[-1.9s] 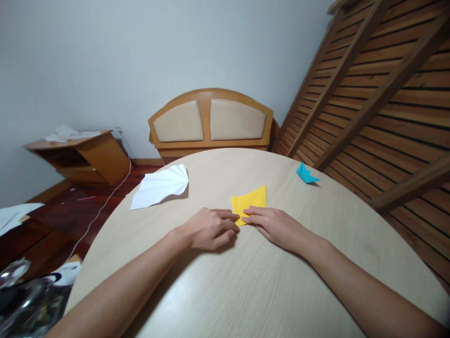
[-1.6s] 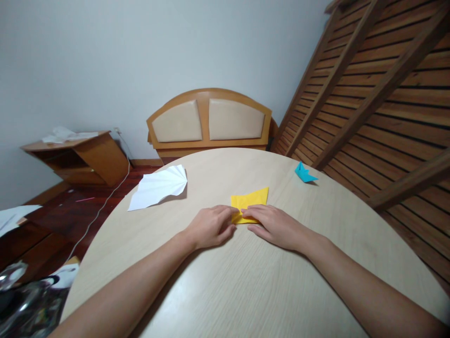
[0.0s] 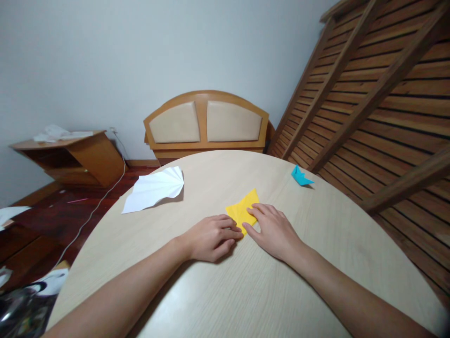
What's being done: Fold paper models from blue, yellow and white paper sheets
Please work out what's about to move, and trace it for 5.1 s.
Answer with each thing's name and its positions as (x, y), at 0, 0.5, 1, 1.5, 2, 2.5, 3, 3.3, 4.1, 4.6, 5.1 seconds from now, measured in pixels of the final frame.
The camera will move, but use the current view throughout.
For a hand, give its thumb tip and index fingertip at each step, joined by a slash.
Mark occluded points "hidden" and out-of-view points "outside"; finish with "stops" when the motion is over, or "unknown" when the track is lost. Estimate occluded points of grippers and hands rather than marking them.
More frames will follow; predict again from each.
yellow origami paper: (243, 210) (238, 219) (238, 223) (236, 221) (235, 215) (233, 210) (232, 206) (233, 208) (233, 208) (232, 205) (234, 213)
left hand: (233, 242)/(245, 242) (228, 233)/(237, 229) (222, 236)/(233, 224) (231, 232)/(230, 228) (231, 223)/(226, 227) (231, 225)/(238, 221) (237, 238)/(237, 212) (238, 239)/(236, 212) (237, 237)/(236, 212) (234, 237)/(236, 212) (226, 223)/(226, 204)
right hand: (245, 223)/(247, 212) (242, 243)/(237, 214) (259, 242)/(236, 219) (244, 245)/(236, 227) (244, 230)/(244, 233) (244, 227)/(233, 224) (243, 244)/(234, 217) (246, 251)/(245, 219) (238, 252)/(248, 221) (229, 244)/(229, 216) (237, 234)/(241, 233)

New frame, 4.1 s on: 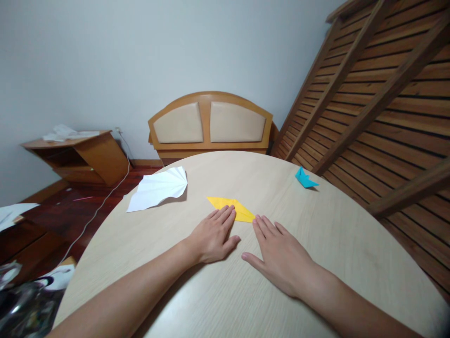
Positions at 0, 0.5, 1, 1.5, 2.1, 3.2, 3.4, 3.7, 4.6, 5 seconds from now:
yellow origami paper: (236, 209) (235, 206) (237, 214) (243, 218) (243, 223) (244, 226) stops
left hand: (240, 239)/(239, 213) (237, 238)/(239, 214) (229, 224)/(229, 205) (239, 232)/(243, 220) (243, 236)/(242, 218) (236, 226)/(238, 217) (234, 228)/(240, 220) (231, 227)/(235, 229) (229, 225)/(233, 225) (231, 226)/(234, 224)
right hand: (241, 254)/(251, 223) (233, 245)/(233, 217) (240, 236)/(244, 234) (250, 234)/(235, 226) (251, 245)/(240, 215) (252, 224)/(246, 215) (255, 223)/(249, 219) (256, 222)/(252, 224) (258, 217)/(255, 220) (258, 227)/(249, 225)

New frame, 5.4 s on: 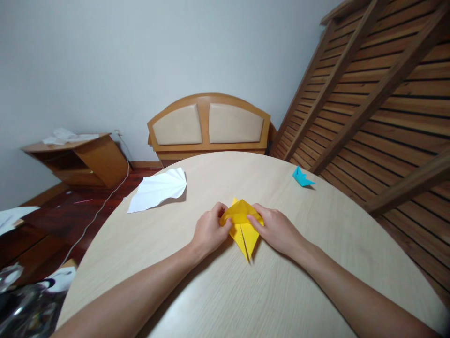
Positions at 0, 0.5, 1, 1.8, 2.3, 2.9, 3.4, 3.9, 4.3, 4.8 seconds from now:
yellow origami paper: (243, 227) (242, 230) (246, 235) (250, 243) (248, 235) (247, 238) (250, 246) (245, 249) (241, 256) (236, 261)
left hand: (229, 219)/(229, 216) (229, 218)/(228, 215) (233, 223)/(232, 222) (241, 223)/(241, 223) (232, 217)/(231, 219) (231, 218)/(230, 221) (236, 220)/(236, 225) (236, 218)/(237, 223) (238, 220)/(240, 223) (240, 221)/(237, 221)
right hand: (250, 215)/(250, 219) (250, 215)/(253, 221) (246, 216)/(255, 226) (244, 216)/(240, 219) (251, 218)/(247, 215) (252, 219)/(247, 218) (242, 217)/(242, 218) (240, 218)/(237, 221) (241, 223)/(241, 227) (240, 222)/(238, 226)

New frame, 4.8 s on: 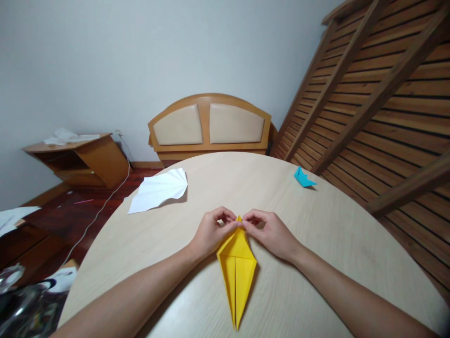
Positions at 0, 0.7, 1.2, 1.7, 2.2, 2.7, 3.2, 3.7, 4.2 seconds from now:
yellow origami paper: (237, 263) (237, 264) (242, 265) (243, 265) (242, 258) (241, 261) (242, 268) (242, 268) (242, 255)
left hand: (242, 222)/(238, 222) (243, 223)/(242, 224) (242, 224)/(241, 225) (242, 223)/(241, 224) (239, 220)/(239, 221) (240, 221)/(240, 224) (242, 225)/(242, 229) (242, 224)/(241, 229) (235, 216)/(235, 219)
right hand: (241, 223)/(239, 227) (242, 222)/(241, 223) (240, 223)/(244, 219) (241, 222)/(239, 223) (239, 227)/(237, 229) (238, 229)/(238, 231) (241, 221)/(238, 222) (239, 221)/(237, 225) (240, 220)/(236, 220)

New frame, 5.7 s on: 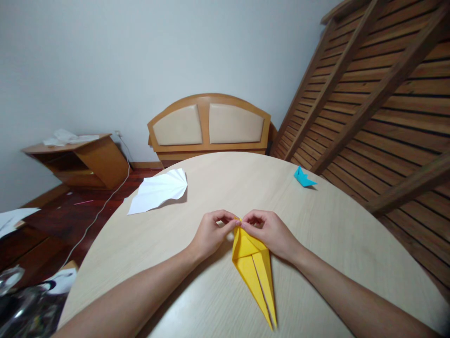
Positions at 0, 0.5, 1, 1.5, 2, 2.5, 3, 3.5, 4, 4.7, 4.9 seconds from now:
yellow origami paper: (252, 260) (240, 250) (239, 245) (236, 244) (236, 237) (238, 229) (240, 229) (240, 230) (239, 229) (234, 222) (234, 221)
left hand: (240, 221)/(240, 223) (232, 212)/(232, 215) (228, 209)/(228, 212) (225, 207)/(225, 210) (222, 204)/(222, 207) (225, 207)/(224, 203) (228, 211)/(228, 215) (228, 211)/(229, 210) (230, 211)/(230, 208) (223, 209)/(220, 202) (218, 211)/(220, 194)
right hand: (239, 223)/(240, 228) (239, 229)/(238, 227) (240, 226)/(239, 225) (240, 232)/(238, 222) (243, 227)/(240, 211) (245, 219)/(244, 216) (248, 214)/(246, 214) (248, 213)/(246, 215) (248, 217)/(247, 219) (238, 228)/(245, 239) (240, 229)/(244, 239)

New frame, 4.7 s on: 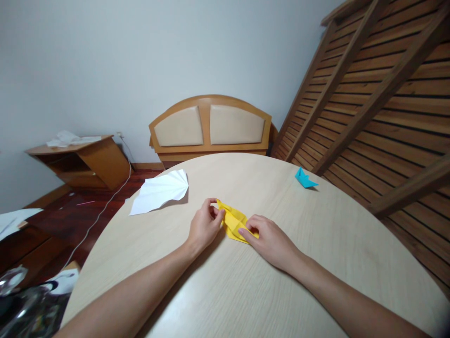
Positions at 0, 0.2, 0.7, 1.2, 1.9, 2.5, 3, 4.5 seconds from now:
yellow origami paper: (235, 223) (234, 222) (235, 223) (237, 223) (237, 218) (244, 225) (244, 219) (247, 224)
left hand: (224, 210)/(221, 203) (219, 212)/(221, 195) (227, 232)/(232, 230) (227, 221)/(234, 218) (229, 216)/(211, 193) (235, 222)/(231, 200) (233, 217)/(229, 204) (230, 212)/(236, 213)
right hand: (239, 228)/(246, 240) (241, 230)/(245, 239) (242, 239)/(242, 241) (244, 227)/(248, 235) (249, 225)/(249, 229) (251, 215)/(247, 214) (250, 212)/(260, 218) (250, 210)/(251, 210)

